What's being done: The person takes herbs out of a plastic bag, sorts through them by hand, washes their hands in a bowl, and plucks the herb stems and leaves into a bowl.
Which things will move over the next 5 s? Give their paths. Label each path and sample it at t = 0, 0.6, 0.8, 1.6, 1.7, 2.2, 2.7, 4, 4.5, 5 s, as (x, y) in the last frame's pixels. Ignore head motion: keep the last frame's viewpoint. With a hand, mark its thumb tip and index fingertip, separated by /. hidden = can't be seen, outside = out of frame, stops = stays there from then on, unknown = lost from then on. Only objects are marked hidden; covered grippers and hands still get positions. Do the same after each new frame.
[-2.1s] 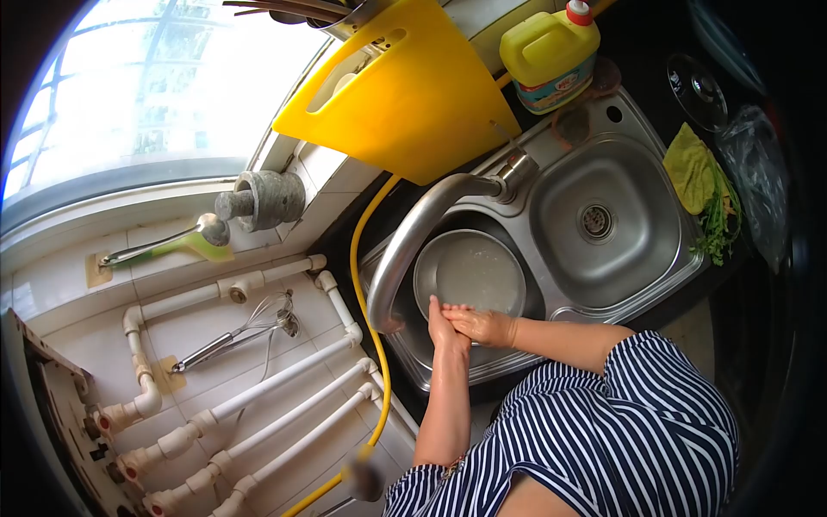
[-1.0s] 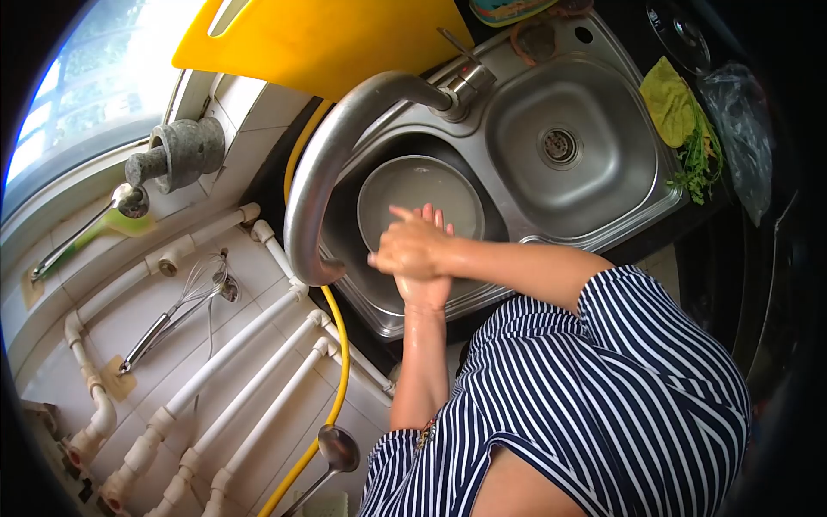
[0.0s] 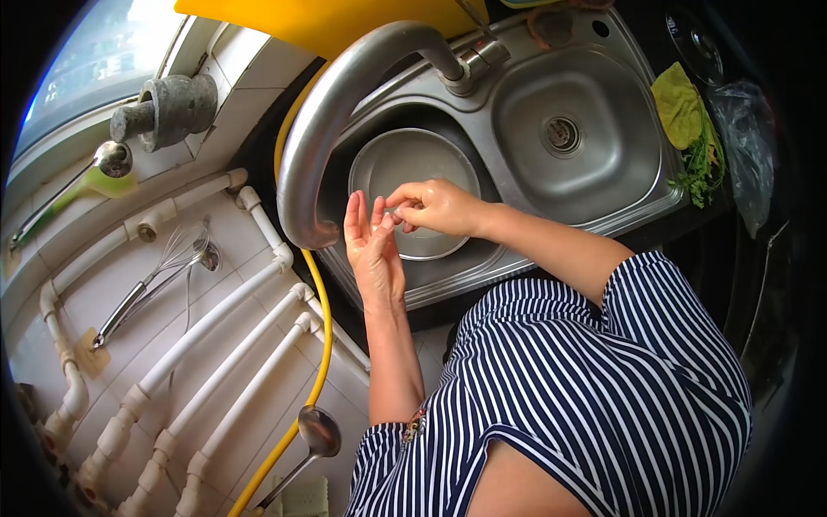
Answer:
left hand: (390, 220)/(355, 195) (399, 223)/(370, 187) (403, 220)/(371, 187) (392, 208)/(392, 202) (394, 208)/(394, 204) (368, 223)/(376, 204) (372, 206)/(392, 182) (391, 189)/(412, 175) (423, 226)/(400, 191) (366, 213)/(383, 200)
right hand: (401, 209)/(393, 209) (407, 219)/(405, 216) (408, 217)/(407, 215) (406, 207)/(420, 204) (408, 208)/(420, 204) (437, 158)/(437, 159) (382, 231)/(367, 219) (392, 269)/(378, 261) (390, 269)/(380, 257) (378, 189)/(390, 214)

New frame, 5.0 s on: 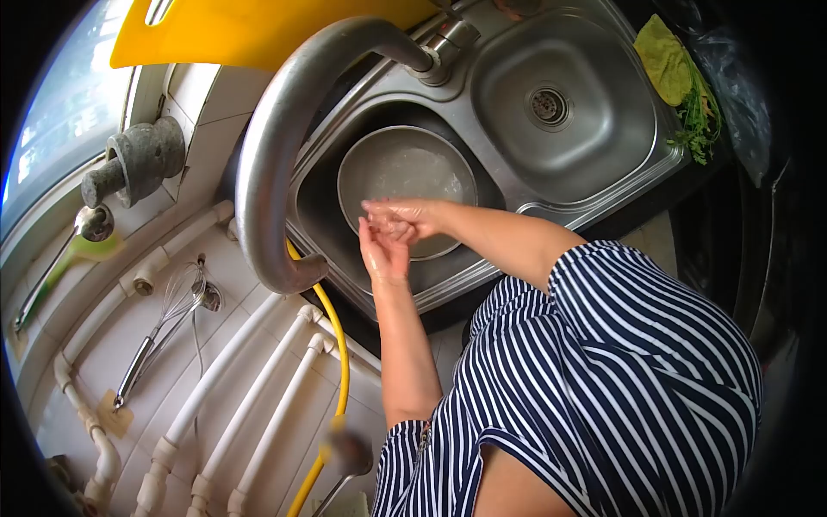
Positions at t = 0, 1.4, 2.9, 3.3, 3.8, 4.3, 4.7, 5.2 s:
left hand: (359, 223)/(374, 207) (356, 206)/(368, 225) (381, 228)/(369, 229) (379, 228)/(370, 231) (373, 235)/(373, 233) (380, 237)/(374, 240) (374, 239)/(372, 239) (363, 239)/(361, 241)
right hand: (367, 197)/(384, 220) (394, 246)/(376, 233) (381, 222)/(376, 198) (377, 225)/(376, 211) (372, 226)/(379, 227) (376, 235)/(374, 218) (379, 240)/(377, 218) (380, 224)/(380, 218)

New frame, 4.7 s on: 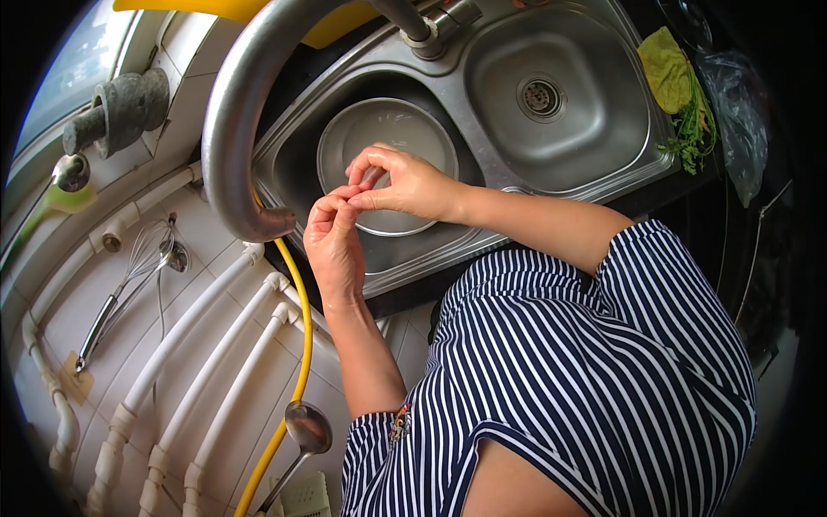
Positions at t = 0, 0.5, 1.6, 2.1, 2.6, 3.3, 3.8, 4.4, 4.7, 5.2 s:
left hand: (349, 203)/(347, 203) (337, 201)/(335, 204) (328, 196)/(342, 191) (361, 197)/(359, 185) (355, 200)/(352, 190) (345, 202)/(341, 183) (332, 200)/(344, 187) (373, 212)/(378, 208) (369, 214)/(379, 210) (368, 206)/(380, 202)
right hand: (354, 204)/(353, 183) (356, 187)/(357, 181) (367, 186)/(367, 183) (368, 187)/(365, 195) (380, 202)/(370, 202) (397, 213)/(390, 206) (393, 208)/(384, 204) (424, 207)/(417, 207) (425, 211)/(417, 211) (430, 202)/(430, 198)

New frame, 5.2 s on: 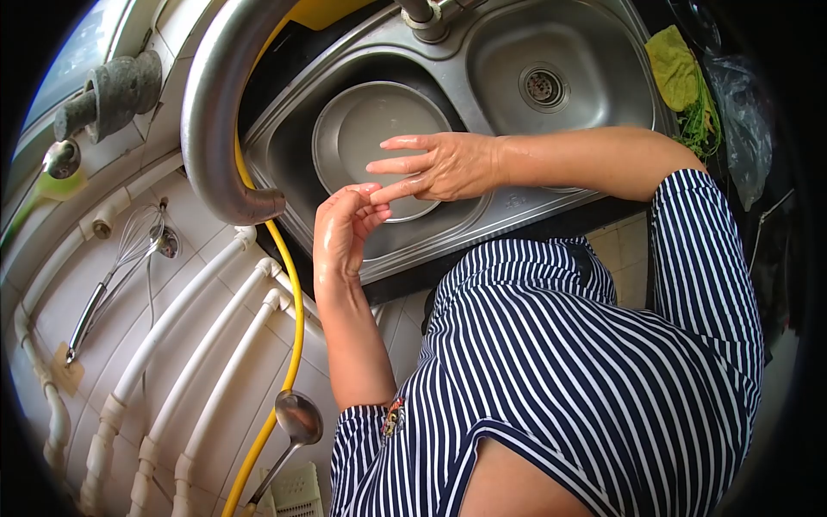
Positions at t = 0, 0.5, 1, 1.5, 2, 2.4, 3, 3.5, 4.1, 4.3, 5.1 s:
left hand: (363, 190)/(376, 187) (377, 196)/(381, 186) (365, 185)/(376, 184) (370, 183)/(375, 185) (373, 196)/(383, 189) (376, 182)/(379, 174) (373, 185)/(378, 180) (380, 192)/(378, 181) (348, 171)/(354, 159) (340, 179)/(356, 164) (356, 174)/(372, 158)
right hand: (427, 188)/(427, 183) (432, 204)/(429, 204) (434, 193)/(436, 190) (427, 190)/(425, 191) (430, 199)/(429, 198) (440, 216)/(436, 214) (444, 213)/(436, 211) (443, 213)/(439, 214) (387, 177)/(383, 181) (389, 111)/(386, 117) (380, 112)/(385, 125)

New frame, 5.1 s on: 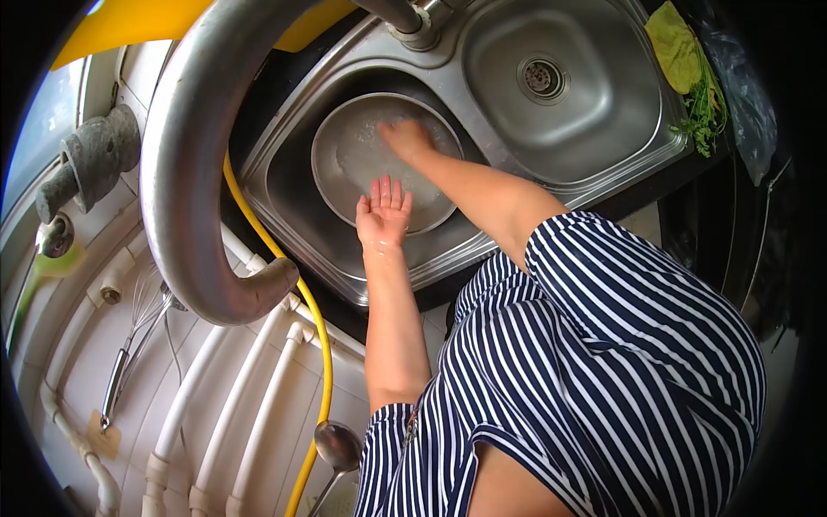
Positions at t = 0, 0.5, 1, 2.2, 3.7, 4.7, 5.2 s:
left hand: (361, 194)/(375, 175) (369, 167)/(376, 154) (398, 190)/(375, 165) (300, 169)/(311, 135) (385, 161)/(395, 160) (322, 194)/(351, 191) (310, 205)/(335, 177)
right hand: (376, 126)/(383, 139) (362, 219)/(370, 210) (359, 156)/(363, 156) (352, 181)/(325, 217) (346, 153)/(347, 161) (376, 228)/(344, 220) (383, 211)/(333, 208)

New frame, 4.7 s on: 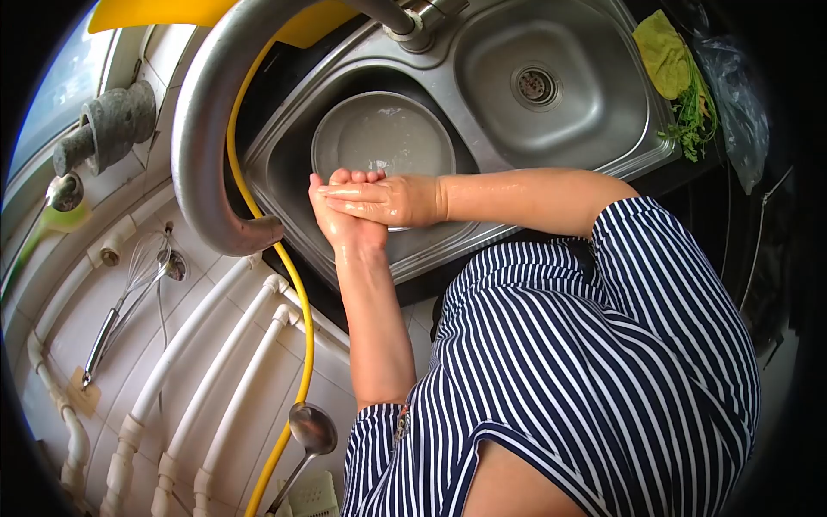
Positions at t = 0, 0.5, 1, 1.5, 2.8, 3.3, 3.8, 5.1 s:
left hand: (317, 177)/(343, 176) (304, 184)/(330, 162) (334, 193)/(343, 177) (338, 200)/(338, 172) (349, 200)/(345, 176) (339, 201)/(346, 175) (346, 199)/(350, 182) (368, 197)/(375, 181)
right hand: (364, 212)/(334, 201) (371, 197)/(324, 187) (387, 190)/(343, 191) (392, 193)/(344, 191) unknown

